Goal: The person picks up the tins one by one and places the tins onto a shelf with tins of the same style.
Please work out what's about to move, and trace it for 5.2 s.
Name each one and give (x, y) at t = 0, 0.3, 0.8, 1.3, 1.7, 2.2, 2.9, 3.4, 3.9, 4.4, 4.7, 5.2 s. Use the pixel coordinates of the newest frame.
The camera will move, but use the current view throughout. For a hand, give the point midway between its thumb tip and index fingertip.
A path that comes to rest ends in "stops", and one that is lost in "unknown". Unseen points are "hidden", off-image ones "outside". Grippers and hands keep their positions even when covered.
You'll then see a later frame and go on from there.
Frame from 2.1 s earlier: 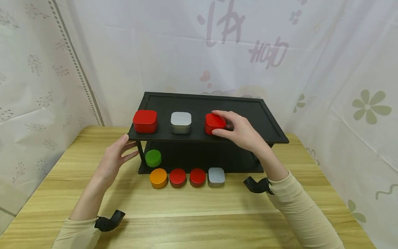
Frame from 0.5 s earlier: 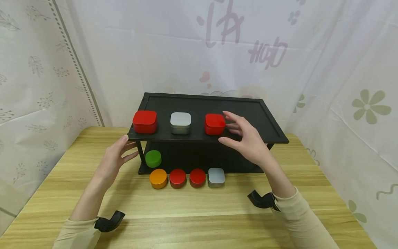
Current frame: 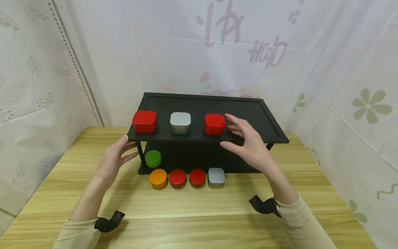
right hand: (219, 130) (221, 132) (226, 137) (231, 143) (233, 146) (232, 152) (225, 158) (220, 161) (219, 164) (216, 167) (215, 168) (211, 172)

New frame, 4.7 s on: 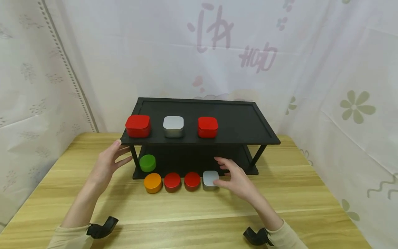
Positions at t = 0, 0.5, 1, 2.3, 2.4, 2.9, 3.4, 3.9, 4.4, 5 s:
silver square tin: (211, 181) (211, 181) (211, 181) (211, 181) (211, 181) (212, 179) (213, 178) (212, 177) (215, 174) (221, 169)
right hand: (209, 171) (206, 175) (204, 178) (205, 181) (205, 181) (206, 179) (206, 179) (206, 178) (208, 175) (215, 171)

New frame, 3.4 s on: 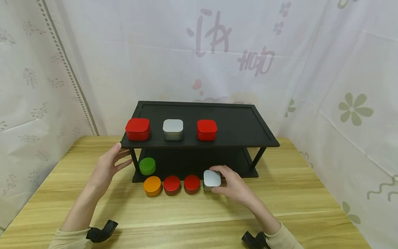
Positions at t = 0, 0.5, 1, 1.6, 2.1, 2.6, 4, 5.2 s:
silver square tin: (212, 180) (211, 179) (214, 176) (220, 171) (227, 164) (235, 156) (245, 133) (242, 129)
right hand: (205, 181) (205, 180) (208, 177) (215, 173) (222, 165) (230, 158) (240, 134) (237, 129)

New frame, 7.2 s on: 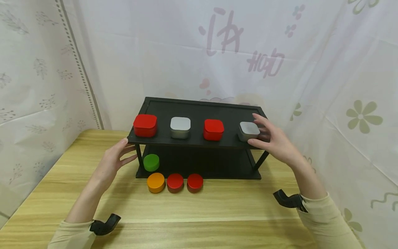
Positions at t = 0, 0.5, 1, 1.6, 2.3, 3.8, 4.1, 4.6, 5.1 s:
right hand: (247, 127) (251, 129) (253, 136) (256, 145) (246, 156) (211, 167) (205, 169) (195, 173) (190, 176)

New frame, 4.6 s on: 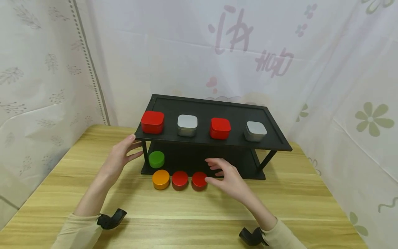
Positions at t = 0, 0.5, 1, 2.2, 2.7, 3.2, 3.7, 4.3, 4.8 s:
red round tin: (200, 181) (200, 181) (200, 181) (200, 179) (202, 172) (200, 164) (195, 161) (189, 159) (186, 159)
right hand: (200, 171) (195, 175) (193, 178) (193, 179) (195, 172) (193, 164) (188, 161) (182, 159) (178, 160)

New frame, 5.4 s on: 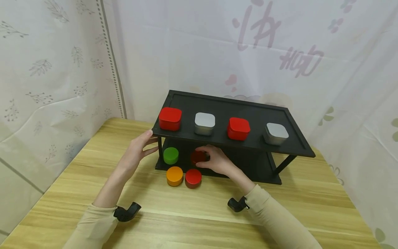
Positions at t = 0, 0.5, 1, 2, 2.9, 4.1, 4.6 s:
right hand: (191, 158) (192, 157) (197, 155) (201, 164) (191, 173) (187, 176) (187, 177)

